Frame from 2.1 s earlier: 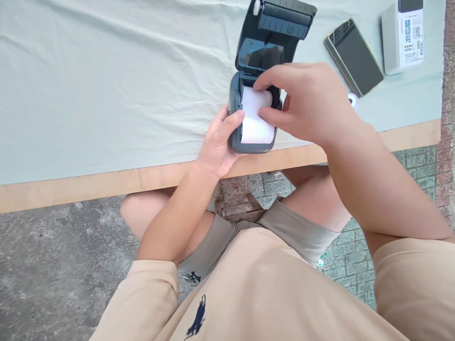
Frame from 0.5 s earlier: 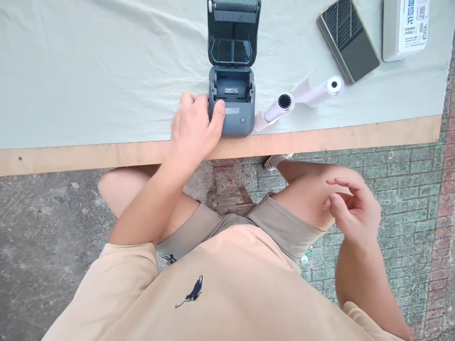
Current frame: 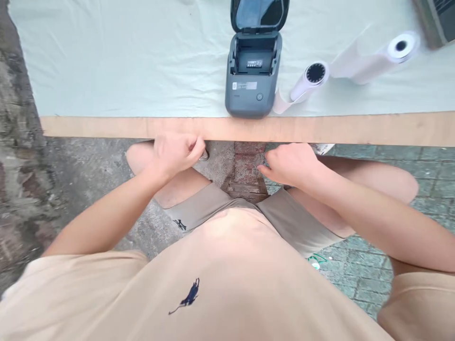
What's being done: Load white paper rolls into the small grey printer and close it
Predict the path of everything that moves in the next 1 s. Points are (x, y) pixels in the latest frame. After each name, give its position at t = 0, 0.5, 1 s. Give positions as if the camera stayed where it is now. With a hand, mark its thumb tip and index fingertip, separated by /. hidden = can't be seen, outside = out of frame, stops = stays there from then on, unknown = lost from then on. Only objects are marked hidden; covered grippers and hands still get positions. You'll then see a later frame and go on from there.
left hand: (195, 139)/(179, 153) (166, 181)/(175, 169) (160, 171)/(165, 165)

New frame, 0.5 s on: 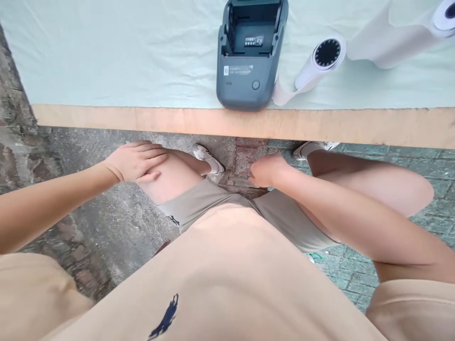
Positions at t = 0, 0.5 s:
left hand: (162, 173)/(172, 161) (157, 162)/(163, 156)
right hand: (248, 183)/(251, 173) (235, 194)/(240, 184)

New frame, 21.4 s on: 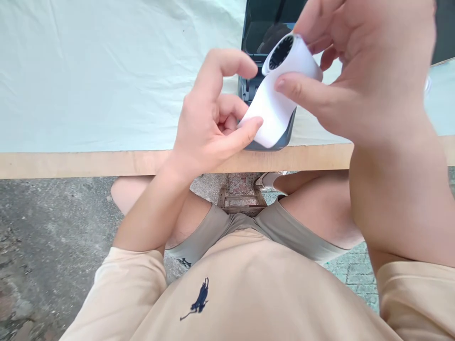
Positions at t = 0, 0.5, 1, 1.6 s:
white paper roll with wide black core: (290, 68) (272, 95) (271, 93) (261, 127)
left hand: (264, 113)/(252, 79) (281, 58)/(262, 67) (230, 68)/(237, 89) (246, 116)/(234, 51)

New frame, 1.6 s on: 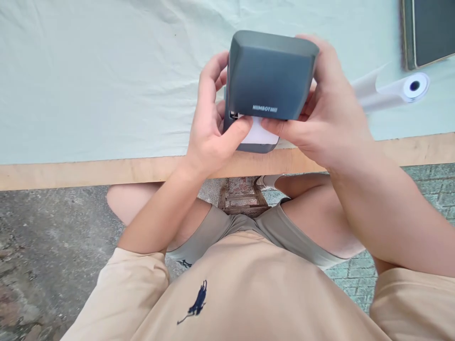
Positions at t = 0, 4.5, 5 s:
small grey printer: (264, 99) (240, 84) (241, 84)
white paper roll with wide black core: (259, 133) (315, 86) (315, 86)
white paper roll with narrow core: (398, 91) (398, 91) (321, 79)
left hand: (243, 124)/(230, 58) (216, 56)/(243, 81) (216, 59)/(244, 81)

